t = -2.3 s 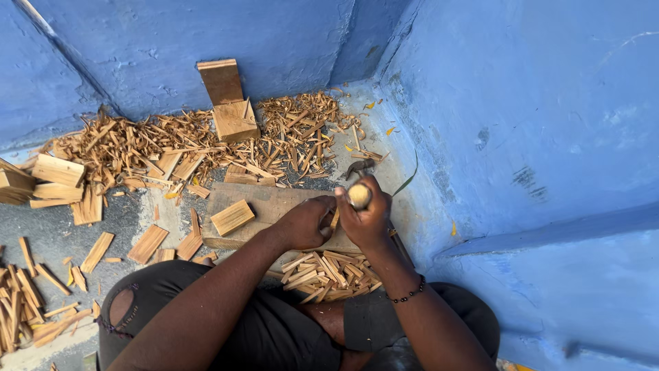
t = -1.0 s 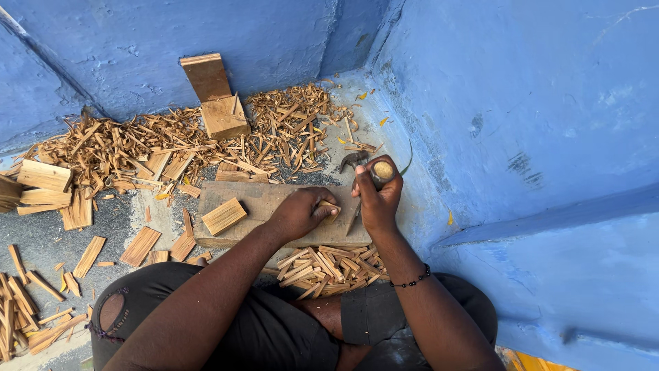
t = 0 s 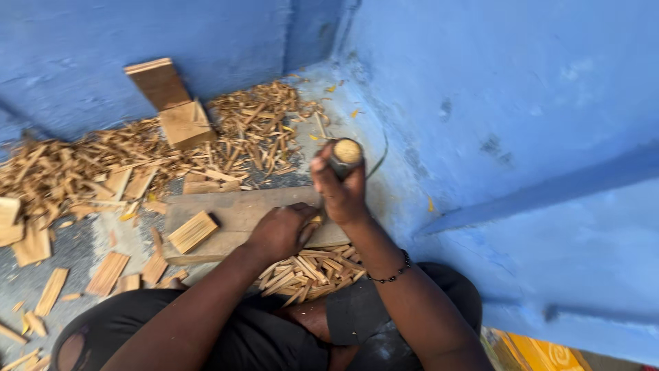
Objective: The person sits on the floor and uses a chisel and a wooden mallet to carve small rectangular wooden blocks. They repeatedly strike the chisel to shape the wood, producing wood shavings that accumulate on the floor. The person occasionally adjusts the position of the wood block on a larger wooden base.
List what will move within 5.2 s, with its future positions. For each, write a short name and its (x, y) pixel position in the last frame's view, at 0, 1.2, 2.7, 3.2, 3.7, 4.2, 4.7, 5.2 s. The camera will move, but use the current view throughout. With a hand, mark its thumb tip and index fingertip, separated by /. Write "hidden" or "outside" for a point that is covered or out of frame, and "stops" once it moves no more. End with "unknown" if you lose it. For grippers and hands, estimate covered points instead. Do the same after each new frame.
chisel with round wooden-capped handle: (342, 163) (336, 162) (355, 177) (345, 187) (338, 184) (328, 195) (355, 182) (341, 175)
left hand: (310, 229)/(316, 209) (310, 225)/(313, 211) (306, 222)/(319, 209) (307, 225)/(315, 212) (303, 227)/(311, 214) (303, 229)/(304, 220) (303, 228)/(310, 216) (307, 227)/(311, 219)
right hand: (314, 162)/(323, 165) (309, 162)/(316, 172) (325, 171)/(336, 175) (311, 181)/(324, 189) (310, 180)/(320, 186) (303, 189)/(314, 198) (328, 177)/(340, 178) (311, 173)/(322, 174)

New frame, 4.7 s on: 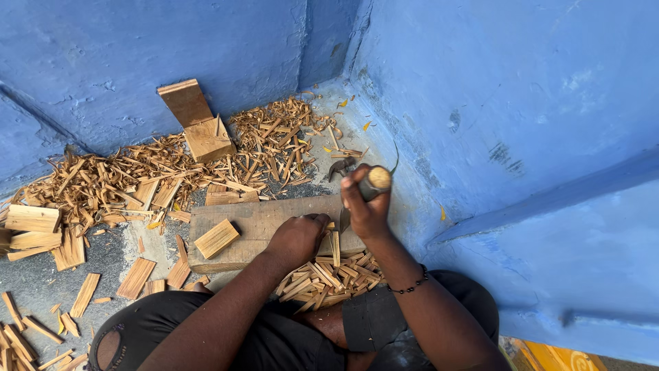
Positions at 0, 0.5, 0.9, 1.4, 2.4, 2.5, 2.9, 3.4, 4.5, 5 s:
chisel with round wooden-capped handle: (369, 188) (355, 181) (349, 182) (366, 185) (359, 185) (368, 188) (357, 195) (354, 187) (345, 189) (364, 177)
left hand: (320, 234)/(326, 222) (323, 232)/(327, 225) (321, 233)/(318, 232) (313, 234)/(323, 219) (314, 230)/(321, 215) (314, 231)/(322, 216) (312, 236)/(314, 231) (314, 233)/(313, 231) (311, 230)/(319, 211) (325, 232)/(326, 220)
right hand: (343, 183)/(354, 184) (327, 180)/(338, 181) (321, 180)/(332, 191) (332, 183)/(343, 188) (326, 181)/(336, 184) (335, 183)/(344, 189) (322, 191)/(333, 190) (322, 186)/(334, 194) (323, 190)/(331, 193) (334, 177)/(343, 182)

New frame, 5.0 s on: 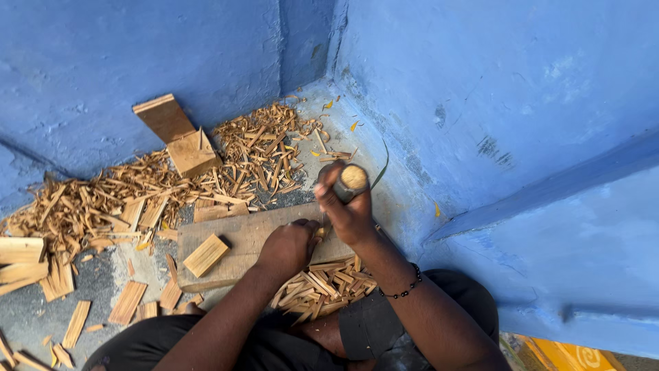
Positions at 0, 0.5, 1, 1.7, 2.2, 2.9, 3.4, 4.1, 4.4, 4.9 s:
chisel with round wooden-capped handle: (348, 184) (334, 184) (337, 189) (338, 198) (343, 195) (344, 190) (327, 203) (334, 191) (345, 184) (340, 190)
left hand: (317, 241)/(317, 228) (316, 244)/(314, 235) (313, 245)/(313, 236) (309, 239)/(313, 230) (310, 238)/(318, 225) (309, 238)/(318, 229) (309, 242)/(308, 241) (308, 241)/(313, 225) stops
right hand: (317, 187)/(327, 191) (305, 189)/(319, 198) (306, 193)/(320, 199) (307, 197)/(319, 197) (311, 194)/(322, 193) (314, 188)/(325, 188) (299, 202)/(311, 209) (312, 190)/(320, 195) (318, 185)/(328, 184) (308, 191)/(320, 198)

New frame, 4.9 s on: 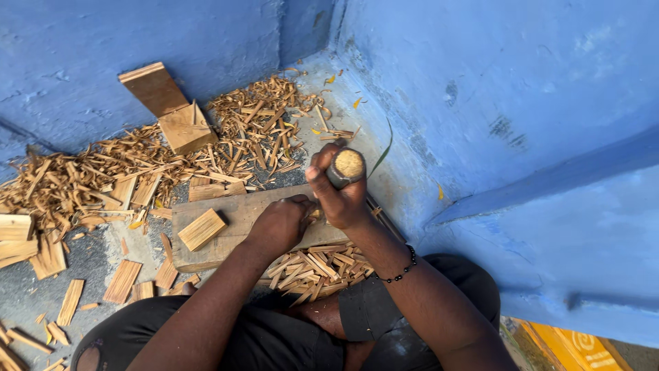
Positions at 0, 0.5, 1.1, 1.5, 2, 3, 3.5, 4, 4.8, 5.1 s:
chisel with round wooden-capped handle: (344, 170) (341, 172) (345, 172) (343, 175) (341, 173) (359, 185) (361, 190) (342, 178) (351, 180) (339, 179)
left hand: (303, 221)/(313, 208) (308, 223)/(311, 211) (316, 219)/(315, 209) (316, 222)/(314, 211) (316, 219)/(316, 210) (315, 218)/(315, 207) (313, 216)/(315, 206) (312, 212)/(311, 205) (307, 222)/(313, 207) (308, 223)/(312, 215)
right hand: (310, 170)/(323, 178) (309, 173)/(320, 183) (311, 170)/(323, 176) (309, 174)/(321, 183) (305, 173)/(320, 182) (320, 179)/(334, 188) (321, 182)/(334, 188) (307, 175)/(319, 183) (318, 178)/(330, 175) (311, 180)/(322, 184)

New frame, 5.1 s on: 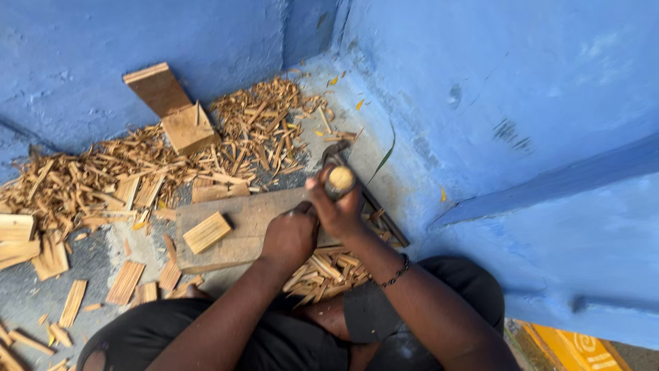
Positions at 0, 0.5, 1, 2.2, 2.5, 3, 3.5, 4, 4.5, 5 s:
chisel with round wooden-capped handle: (339, 183) (360, 186) (342, 183) (352, 187) (352, 188) (368, 198) (353, 189) (343, 189) (348, 187) (336, 183)
left hand: (307, 228)/(311, 219) (318, 227)/(321, 219) (315, 222)/(316, 212) (326, 230)/(323, 223) (328, 235)/(322, 223) (323, 231)/(321, 220) (316, 222)/(314, 220) (316, 224)/(315, 216) (314, 226)/(311, 216) (307, 228)/(309, 217)
right hand: (311, 185)/(321, 189) (331, 182)/(342, 186) (328, 173)/(330, 167) (323, 191)/(328, 196) (321, 191)/(327, 196) (329, 198)/(339, 202) (313, 185)/(327, 194) (305, 184)/(319, 191) (314, 180)/(325, 187) (310, 181)/(320, 189)

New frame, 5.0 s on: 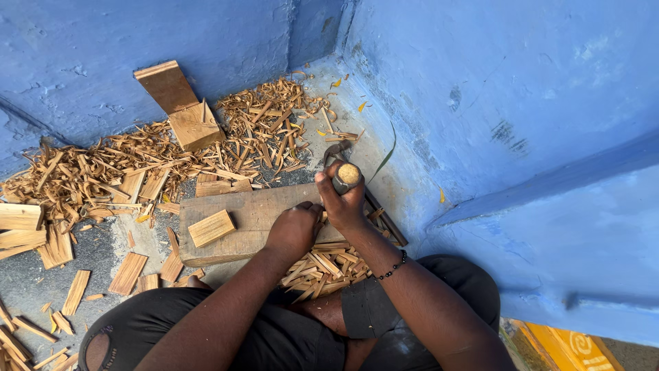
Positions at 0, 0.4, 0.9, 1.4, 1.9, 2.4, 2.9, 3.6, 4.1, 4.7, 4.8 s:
chisel with round wooden-capped handle: (345, 179) (407, 177) (438, 186) (432, 219) (424, 217) (410, 214) (337, 225) (350, 232) (354, 232) (406, 216) (390, 227)
thin wood piece: (323, 215) (320, 202) hidden hidden hidden hidden hidden hidden hidden hidden hidden
small stack of rectangular wood slabs: (211, 228) (211, 228) (211, 228) (229, 243) (246, 228) (262, 215) (296, 230) (286, 253) (293, 255) hidden hidden
single rectangular wood slab: hidden hidden hidden hidden hidden hidden hidden (326, 234) (331, 234) (394, 190) (376, 197)
left hand: (314, 224)/(317, 213) (315, 222)/(315, 198) (336, 246)/(343, 232) (238, 224)/(236, 200) (228, 231)/(223, 219) (267, 233)/(252, 215) (302, 236)/(307, 217) (284, 253)/(293, 237) (290, 277)/(308, 239) (239, 241)/(224, 227) (246, 239)/(228, 222)
right hand: (320, 176)/(329, 185) (406, 152)/(415, 156) (437, 153)/(445, 165) (420, 191)/(431, 202) (408, 196)/(416, 208) (389, 205)/(394, 215) (307, 239)/(315, 208) (333, 250)/(329, 228) (336, 245)/(331, 233) (413, 199)/(377, 181) (395, 209)/(363, 193)

